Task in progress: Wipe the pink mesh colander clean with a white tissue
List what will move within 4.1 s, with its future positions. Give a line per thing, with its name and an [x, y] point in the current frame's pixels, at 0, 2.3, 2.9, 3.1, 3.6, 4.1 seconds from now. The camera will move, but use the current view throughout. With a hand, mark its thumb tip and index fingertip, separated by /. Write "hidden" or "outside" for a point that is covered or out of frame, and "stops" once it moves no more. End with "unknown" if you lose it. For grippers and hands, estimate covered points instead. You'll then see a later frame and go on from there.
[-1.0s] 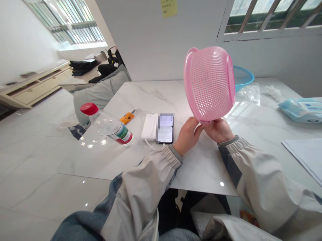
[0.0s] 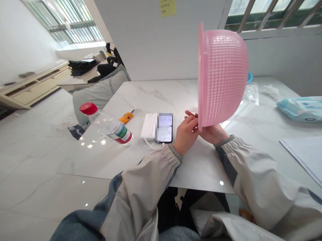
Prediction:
pink mesh colander: [221, 77] [214, 104] [212, 105] [212, 107] [213, 102] [212, 105]
white tissue: hidden [192, 126] [183, 121] [185, 122] [189, 122] [184, 119]
left hand: [201, 123]/[203, 124] [184, 115]/[192, 124] [177, 110]/[184, 116] [179, 112]/[187, 115] [187, 114]/[192, 117] [181, 112]/[187, 113]
right hand: [197, 118]/[194, 111] [234, 107]/[233, 104] [235, 104]/[233, 103] [232, 109]/[236, 110] [232, 108]/[234, 105] [234, 107]/[235, 106]

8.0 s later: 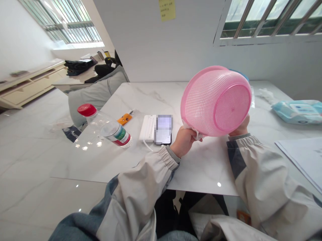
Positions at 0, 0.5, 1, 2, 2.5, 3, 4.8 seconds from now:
white tissue: [195, 133] [197, 135] [198, 134] [195, 132] [195, 134] [196, 137] [200, 138]
left hand: [199, 137]/[201, 131] [201, 140]/[203, 134] [204, 138]/[205, 131] [200, 137]/[202, 131] [199, 139]/[201, 131] [201, 140]/[202, 133] [205, 141]/[205, 137]
right hand: [240, 104]/[235, 99] [242, 108]/[235, 100] [231, 109]/[226, 103] [238, 106]/[232, 102] unknown

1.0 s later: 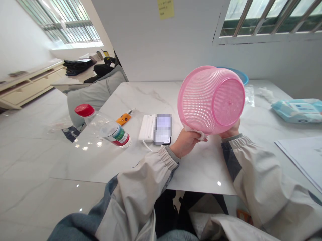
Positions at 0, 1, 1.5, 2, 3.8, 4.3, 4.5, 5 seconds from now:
right hand: [230, 108]/[225, 103] [238, 105]/[231, 101] unknown

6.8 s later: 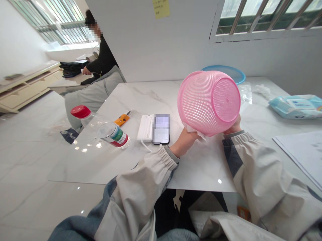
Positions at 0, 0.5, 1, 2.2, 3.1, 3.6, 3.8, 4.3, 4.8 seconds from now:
pink mesh colander: [209, 103] [209, 103] [205, 102] [203, 102] [203, 103] [192, 100] [202, 103] [201, 105] [196, 101]
white tissue: [198, 134] [202, 135] [206, 138] [208, 140] [209, 142] [206, 137] [211, 141] [210, 141] [208, 139]
left hand: [210, 135]/[207, 129] [207, 137]/[204, 137] [209, 139]/[209, 143] [207, 141]/[208, 145] [209, 143]/[209, 143] [207, 135]/[205, 141] [210, 143]/[212, 144] [210, 142]/[211, 145] [207, 139]/[208, 145]
right hand: [228, 108]/[227, 103] [229, 105]/[227, 103] [226, 106]/[222, 104] [223, 105]/[218, 103] [222, 105]/[220, 104] [210, 109]/[209, 106] [219, 107]/[218, 105] [217, 107]/[216, 106] [210, 109]/[211, 107]

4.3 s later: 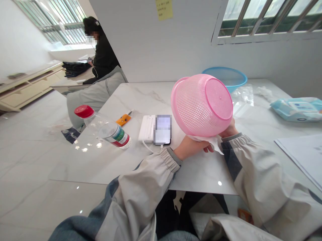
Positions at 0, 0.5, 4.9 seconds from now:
pink mesh colander: [202, 106] [198, 102] [182, 103]
white tissue: [211, 142] [209, 140] [202, 126]
left hand: [212, 143]/[212, 146] [208, 140]/[210, 146] [198, 122]/[210, 136]
right hand: [218, 109]/[217, 108] [211, 110]/[213, 108] [209, 112]/[209, 117]

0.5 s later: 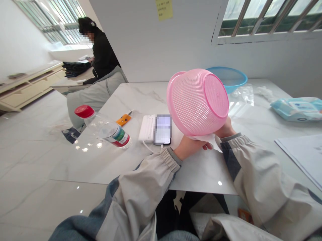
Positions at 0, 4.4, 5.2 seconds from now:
pink mesh colander: [198, 102] [182, 103] [190, 107]
white tissue: [209, 140] [202, 126] [203, 127]
left hand: [209, 141]/[210, 146] [198, 122]/[210, 136] [206, 124]/[210, 139]
right hand: [212, 110]/[213, 108] [209, 112]/[209, 117] unknown

